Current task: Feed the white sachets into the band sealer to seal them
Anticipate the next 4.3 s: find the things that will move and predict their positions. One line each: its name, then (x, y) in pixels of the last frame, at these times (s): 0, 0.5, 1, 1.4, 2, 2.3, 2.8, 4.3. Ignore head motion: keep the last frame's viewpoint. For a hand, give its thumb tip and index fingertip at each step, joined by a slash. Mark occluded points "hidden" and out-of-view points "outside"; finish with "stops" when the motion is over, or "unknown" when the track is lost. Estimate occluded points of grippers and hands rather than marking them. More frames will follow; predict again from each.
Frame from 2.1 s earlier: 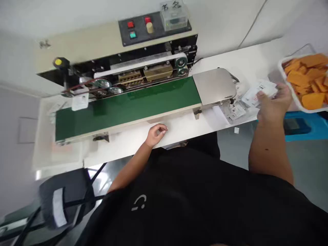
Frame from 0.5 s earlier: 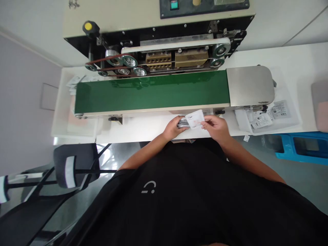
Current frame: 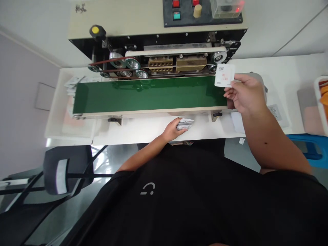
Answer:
stack of white sachets: (186, 124) (182, 123) (179, 124) (182, 127) stops
white sachet: (224, 75) (197, 73) (197, 73) (197, 73) (197, 73) (197, 73) (197, 73) hidden
white sachet: hidden hidden hidden hidden (242, 73) (230, 70) (200, 74) (200, 74)
left hand: (186, 130)/(184, 121) (186, 130)/(182, 119) (184, 132)/(179, 122) (188, 135)/(184, 126) (188, 137)/(184, 127) (188, 136)/(184, 127) (188, 135)/(183, 126) (187, 132)/(185, 126)
right hand: (227, 79)/(227, 77) (196, 123)/(196, 122) (185, 128)/(187, 130) (189, 124)/(186, 119) (240, 88)/(258, 70) (230, 83)/(243, 73) (206, 86)/(218, 85) (230, 81)/(246, 64)

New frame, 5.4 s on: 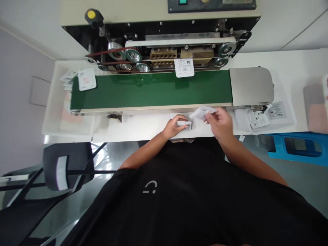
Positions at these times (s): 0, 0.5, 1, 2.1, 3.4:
white sachet: (202, 113) (242, 69) (210, 68) stops
white sachet: hidden hidden hidden (249, 64) (162, 69)
left hand: (188, 127)/(185, 119) (187, 126)/(184, 120) (187, 126)/(184, 120) (186, 124)/(184, 120) (177, 123)/(185, 115)
right hand: (205, 113)/(207, 113) (246, 65)/(245, 69) (225, 104)/(222, 109) (246, 75)/(247, 79) (246, 84)/(244, 89)

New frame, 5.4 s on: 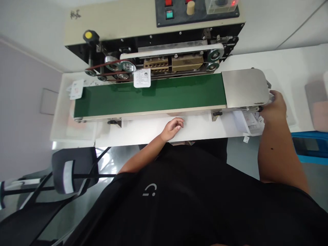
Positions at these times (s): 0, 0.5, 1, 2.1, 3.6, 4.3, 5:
stack of white sachets: hidden hidden (236, 116) (181, 124) (180, 125) (178, 124) (180, 127)
white sachet: hidden hidden hidden (185, 124) (56, 106) stops
white sachet: hidden hidden hidden hidden hidden (227, 86) (197, 74)
left hand: (178, 128)/(182, 122) (180, 128)/(182, 123) (188, 136)/(187, 119) (183, 130)/(181, 121) (181, 131)/(184, 125) (179, 129)/(182, 124) (182, 132)/(185, 127)

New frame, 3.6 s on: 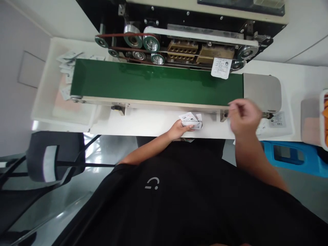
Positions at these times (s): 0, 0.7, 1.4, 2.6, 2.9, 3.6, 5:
white sachet: hidden (255, 87) (222, 68) (222, 68) (222, 68) (222, 68) hidden
white sachet: hidden hidden hidden (247, 70) (147, 58) stops
white sachet: hidden hidden hidden hidden hidden (234, 100) (192, 62)
right hand: (229, 103)/(227, 102) (249, 100)/(248, 98) unknown

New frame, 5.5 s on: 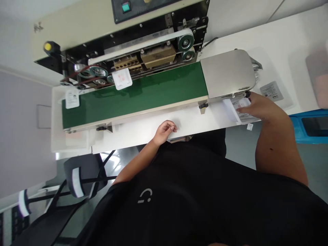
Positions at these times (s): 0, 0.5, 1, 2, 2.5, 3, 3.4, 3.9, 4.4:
stack of white sachets: (245, 107) (286, 91) (176, 124) (174, 121) (170, 121) (170, 120) (169, 120) (168, 121) (165, 120)
white sachet: hidden hidden hidden hidden (187, 106) (194, 61) (167, 69) stops
left hand: (174, 127)/(173, 127) (177, 133)/(177, 124) (176, 128)/(175, 120) (174, 128)/(173, 119) (171, 127)/(171, 121) (171, 126)/(170, 120) (170, 126)/(170, 120) (168, 126)/(169, 118) (167, 125)/(167, 121)
right hand: (238, 110)/(241, 99) (268, 89)/(312, 71) (178, 126)/(181, 109) (177, 125)/(177, 121) (189, 109)/(191, 109) (203, 66)/(201, 61) (188, 83)/(186, 82) (175, 122)/(178, 121) (183, 110)/(186, 106)

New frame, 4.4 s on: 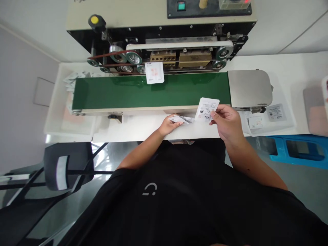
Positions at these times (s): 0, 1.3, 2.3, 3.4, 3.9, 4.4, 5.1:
white sachet: (207, 110) (209, 69) (209, 69) (209, 69) (209, 69) hidden hidden
white sachet: hidden hidden (246, 69) (182, 70) stops
white sachet: hidden hidden hidden hidden (198, 117) (229, 70) (186, 71)
right hand: (210, 112)/(210, 110) (212, 93)/(216, 90) (251, 78)/(250, 75) (192, 126)/(189, 127) (202, 119)/(201, 118) (234, 75)/(233, 71) (188, 132)/(187, 131)

